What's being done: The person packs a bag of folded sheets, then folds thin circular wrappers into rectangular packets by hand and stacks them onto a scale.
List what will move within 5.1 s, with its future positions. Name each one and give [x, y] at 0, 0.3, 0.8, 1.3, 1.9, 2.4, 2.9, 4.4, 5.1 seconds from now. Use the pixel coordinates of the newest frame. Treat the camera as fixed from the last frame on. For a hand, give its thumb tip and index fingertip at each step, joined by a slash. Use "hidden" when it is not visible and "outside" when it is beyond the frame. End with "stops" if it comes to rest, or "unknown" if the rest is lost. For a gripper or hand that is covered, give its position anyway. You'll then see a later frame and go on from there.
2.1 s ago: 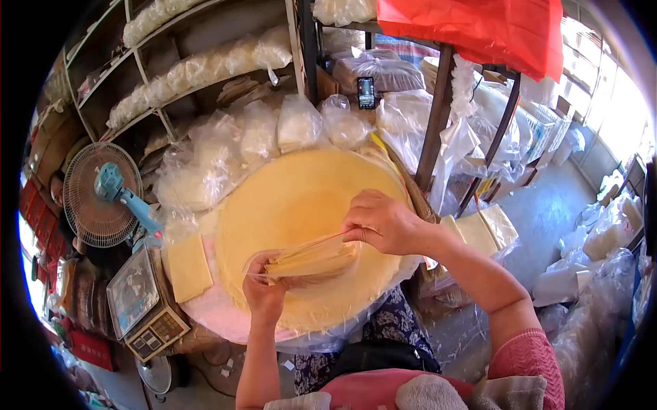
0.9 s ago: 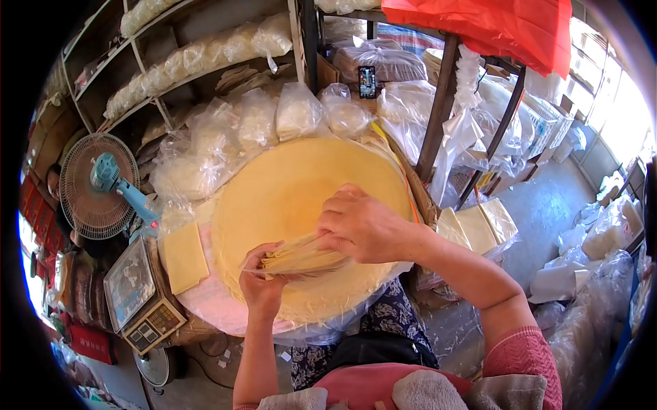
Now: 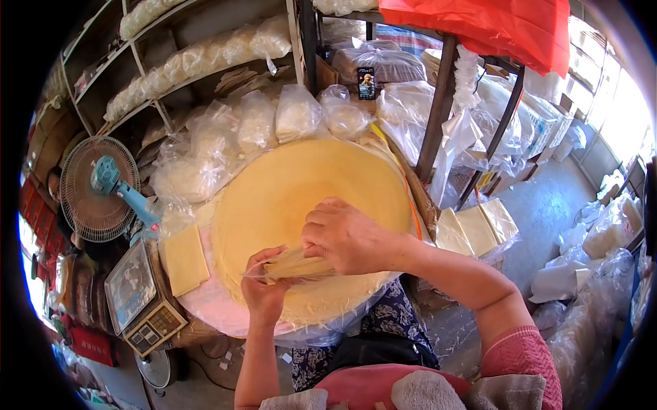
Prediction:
clear plastic bag of folded yellow sheets: [301, 264] [298, 266] [293, 269] [290, 267] [315, 267] [315, 267] [315, 265] [314, 268] [331, 293]
left hand: [297, 276]/[278, 251] [296, 277]/[278, 251] [293, 275]/[278, 252] [288, 272]/[274, 248] [338, 267]/[320, 241] [336, 265]/[321, 242] [336, 265]/[321, 243] [330, 265]/[315, 243] [298, 302]/[310, 292]
right hand: [310, 255]/[315, 248] [303, 259]/[309, 250] [295, 264]/[300, 255] [281, 258]/[287, 252] [346, 228]/[351, 234] [343, 223]/[347, 229] [340, 220]/[343, 224] [333, 217]/[338, 224] [337, 362]/[335, 353]

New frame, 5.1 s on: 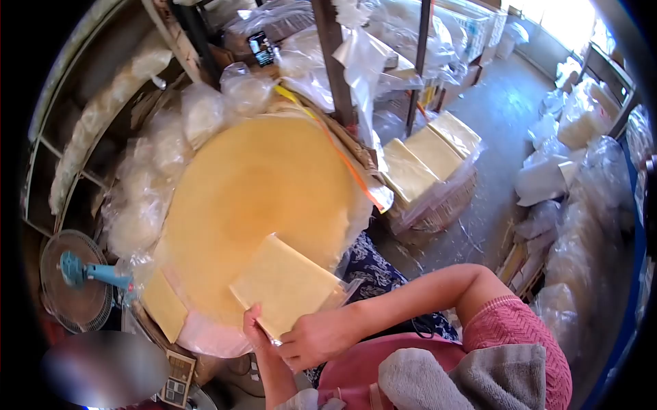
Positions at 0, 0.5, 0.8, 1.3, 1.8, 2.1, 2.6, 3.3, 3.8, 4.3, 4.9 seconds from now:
clear plastic bag of folded yellow sheets: [287, 287] [369, 197] [446, 146] [435, 148] stops
left hand: [258, 310]/[269, 292] [381, 250]/[365, 221] [326, 232]/[306, 207] [304, 245]/[289, 227] [296, 271]/[292, 256] [285, 312]/[285, 304] [294, 330]/[296, 323] [291, 330]/[293, 322] [266, 324]/[264, 315] [276, 330]/[276, 322] [259, 323]/[254, 312]
right hand: [308, 365]/[302, 356] [409, 230]/[384, 227] [464, 170]/[452, 168] [443, 162]/[446, 164] [403, 174]/[402, 164] [338, 225]/[330, 218] [291, 291]/[286, 288] [270, 301]/[268, 297] [261, 276]/[263, 273] [263, 304]/[261, 297] [255, 291]/[257, 287]

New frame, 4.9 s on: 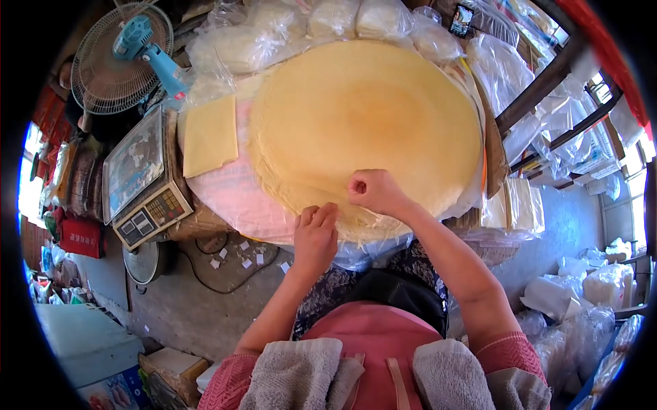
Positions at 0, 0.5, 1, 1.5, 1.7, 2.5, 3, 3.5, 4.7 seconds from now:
thin yellow circular wrapper: [368, 128] [368, 125] [375, 126] [369, 124] [370, 121] [378, 126] [380, 129] stops
left hand: [331, 226]/[338, 212] [326, 200]/[328, 202] [314, 205]/[308, 197] [319, 185]/[319, 177] [320, 186]/[319, 173] [316, 193]/[308, 174] [324, 172]/[326, 157] [367, 183]/[355, 181] [414, 227]/[414, 203]
right hand: [351, 193]/[355, 191] [347, 198]/[350, 195] [372, 158]/[371, 164] [348, 186]/[348, 180] [338, 180]/[341, 172] [357, 141]/[357, 147] [381, 123]/[379, 133] [363, 132]/[361, 131] [442, 170]/[436, 157]

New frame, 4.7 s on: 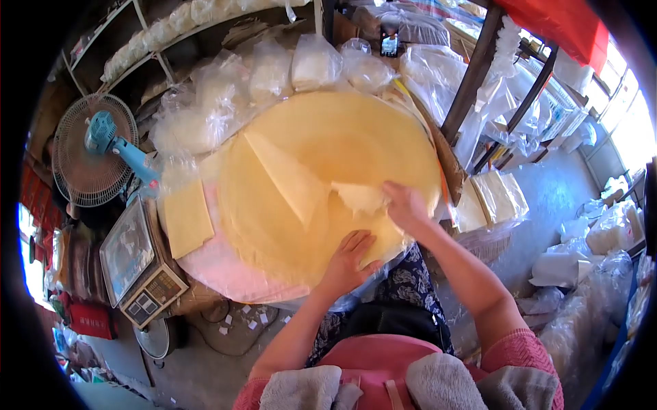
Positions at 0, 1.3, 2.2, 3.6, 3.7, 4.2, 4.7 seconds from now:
thin yellow circular wrapper: [339, 174] [347, 94] [350, 176] [364, 177] [367, 179] [328, 189] [336, 179]
left hand: [379, 260]/[373, 238] [380, 172]/[365, 150] [305, 186]/[299, 176] [356, 177]/[347, 177] [293, 162]/[294, 165] [222, 236]/[225, 237] [310, 195]/[294, 176]
right hand: [391, 201]/[382, 190] [378, 63]/[370, 55] [386, 268]/[367, 256] [377, 270]/[360, 252] [375, 266]/[359, 246] [403, 265]/[393, 260] [409, 250]/[409, 252]

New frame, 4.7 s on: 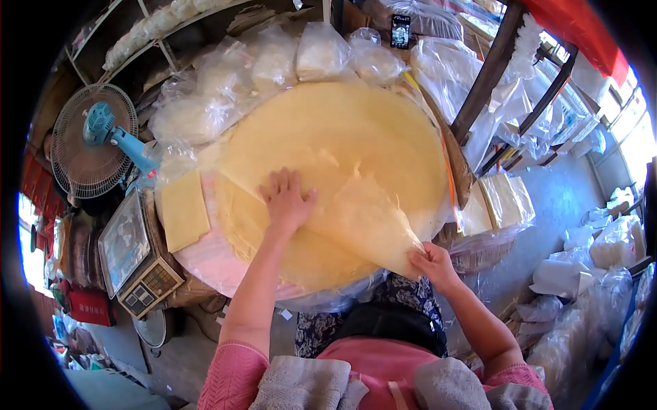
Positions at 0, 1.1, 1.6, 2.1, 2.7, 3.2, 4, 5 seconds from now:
thin yellow circular wrapper: [337, 176] hidden [322, 185] [322, 181] [324, 179] [315, 188] stops

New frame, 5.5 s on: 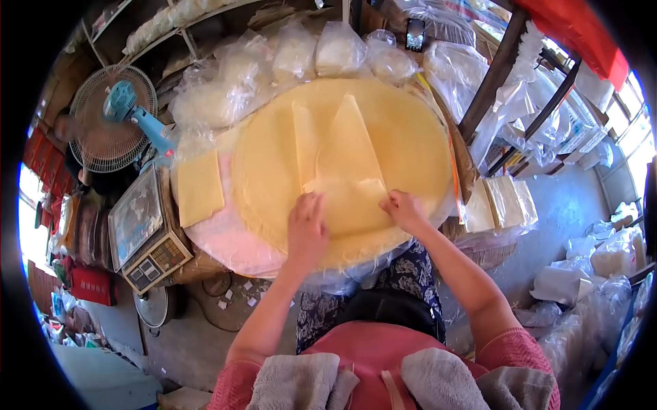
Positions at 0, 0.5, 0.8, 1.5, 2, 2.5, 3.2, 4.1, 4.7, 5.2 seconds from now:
thin yellow circular wrapper: [339, 174] [338, 163] [338, 155] [342, 184] [342, 187] [343, 188] [338, 192] [338, 184] [340, 194] [288, 208]
left hand: [327, 221]/[322, 198] [347, 220]/[335, 194] [331, 218]/[326, 198] [301, 144]/[302, 139] [321, 171]/[319, 143] [332, 183]/[326, 165] [305, 220]/[310, 209] [327, 182]/[314, 156] [331, 190]/[325, 165] [266, 218]/[257, 205]
right hand: [380, 203]/[393, 207] [356, 214]/[354, 186] [358, 219]/[355, 198] [369, 133]/[368, 129] [363, 159]/[340, 139] [336, 185]/[333, 161] [342, 193]/[335, 176] [363, 175]/[370, 174] [356, 181]/[360, 161] [375, 179]/[370, 165]

